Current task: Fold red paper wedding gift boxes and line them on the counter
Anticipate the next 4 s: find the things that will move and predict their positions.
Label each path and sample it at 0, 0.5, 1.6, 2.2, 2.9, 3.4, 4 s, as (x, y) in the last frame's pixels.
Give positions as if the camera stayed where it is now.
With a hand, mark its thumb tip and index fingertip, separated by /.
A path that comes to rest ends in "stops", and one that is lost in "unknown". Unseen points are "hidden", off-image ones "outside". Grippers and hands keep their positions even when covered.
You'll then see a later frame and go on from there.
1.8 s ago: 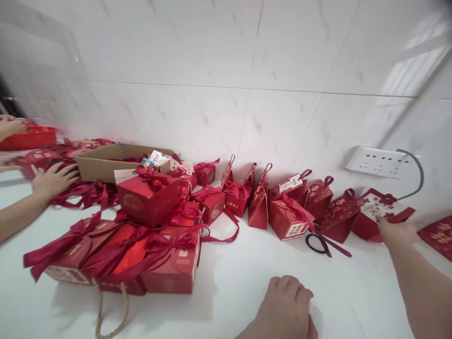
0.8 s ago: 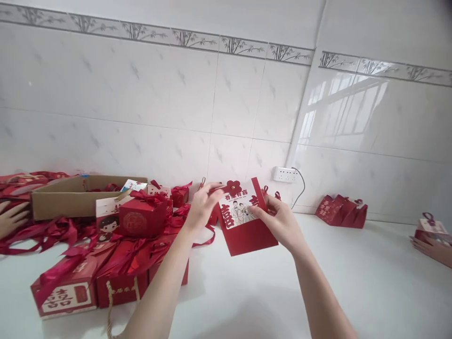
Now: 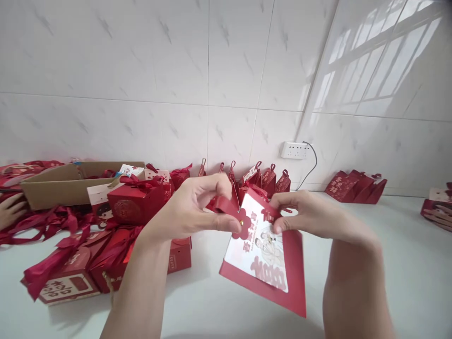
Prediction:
red gift box with bride and groom picture: (265, 252) (244, 277) (246, 257) (254, 258) (240, 271) (252, 254) (255, 260)
left hand: (249, 226)/(223, 214) (246, 194)/(255, 189) (244, 181)/(238, 161) (250, 186)/(247, 169) (259, 211)/(269, 172) (250, 202)/(254, 169) (244, 201)/(252, 170)
right hand: (266, 224)/(270, 221) (256, 213)/(251, 218) (257, 204)/(253, 201) (259, 201)/(259, 200) unknown

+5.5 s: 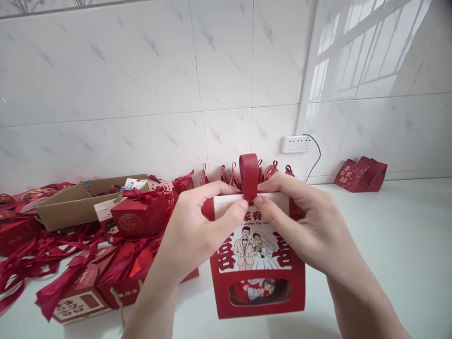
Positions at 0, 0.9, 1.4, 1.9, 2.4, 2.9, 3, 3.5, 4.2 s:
red gift box with bride and groom picture: (256, 254) (260, 262) (259, 267) (261, 278) (259, 216) (264, 200) (259, 205) (229, 176) (255, 202)
left hand: (244, 201)/(244, 208) (247, 200)/(247, 209) (242, 191)/(240, 210) (242, 190)/(239, 213) (237, 190)/(229, 164) (251, 203)/(246, 174) (248, 191)/(236, 169) (191, 161)/(198, 168) (200, 166)/(218, 168)
right hand: (259, 198)/(257, 206) (259, 202)/(261, 214) (256, 211)/(254, 217) (249, 223)/(258, 233) (275, 166)/(273, 172) (271, 159)/(266, 167) (258, 170)/(259, 174) (286, 156)/(282, 141) (301, 169)/(288, 146)

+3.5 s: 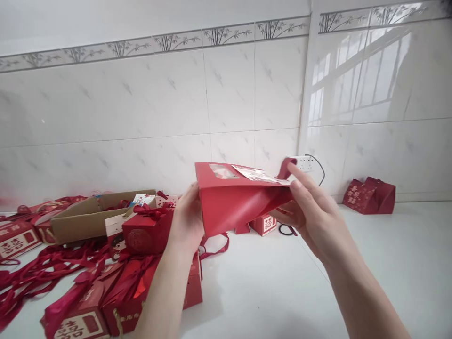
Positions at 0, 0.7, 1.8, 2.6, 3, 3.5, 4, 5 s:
red gift box with bride and groom picture: (237, 196) (261, 221) (241, 277) (248, 273) (256, 218) (298, 203) (312, 262) hidden
left hand: (204, 181)/(209, 188) (212, 187)/(226, 188) (221, 195)/(222, 195) (223, 193)/(222, 192) (244, 209)/(236, 186) (286, 255)/(261, 188) (311, 243)/(282, 211) unknown
right hand: (288, 180)/(284, 164) (302, 191)/(289, 171) (253, 216)/(254, 235) (252, 221)/(249, 222) (276, 182)/(268, 181) (307, 174)/(292, 180) (323, 235)/(296, 240) unknown

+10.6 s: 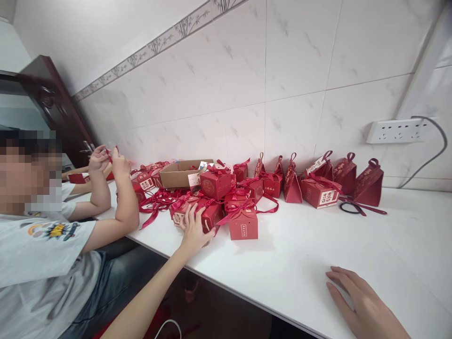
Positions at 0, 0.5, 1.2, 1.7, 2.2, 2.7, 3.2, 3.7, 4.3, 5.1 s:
red ribbon box with rope handle: (208, 216) (201, 217) (195, 214) stops
red ribbon box with cream label and small gold stamp: (243, 221) (243, 221) (243, 222) (230, 219) (224, 219) (222, 214) stops
red ribbon box with round gold emblem: (217, 184) (217, 184) (217, 184) (217, 184) (217, 184) (215, 183) (206, 173) (230, 171) stops
left hand: (210, 226)/(204, 209) (203, 228)/(196, 211) (248, 240)/(250, 221) (222, 227)/(237, 216) (234, 228)/(239, 220) (221, 187)/(201, 168) (212, 168)/(190, 156) (235, 171)/(222, 151) (373, 243)/(364, 224) unknown
right hand: (328, 284)/(324, 277) (327, 284)/(324, 276) (330, 281)/(327, 277) (328, 282)/(323, 279) (330, 281)/(324, 279) (330, 279)/(323, 277) (330, 277)/(322, 275) (333, 275)/(322, 268) (438, 202)/(444, 206) unknown

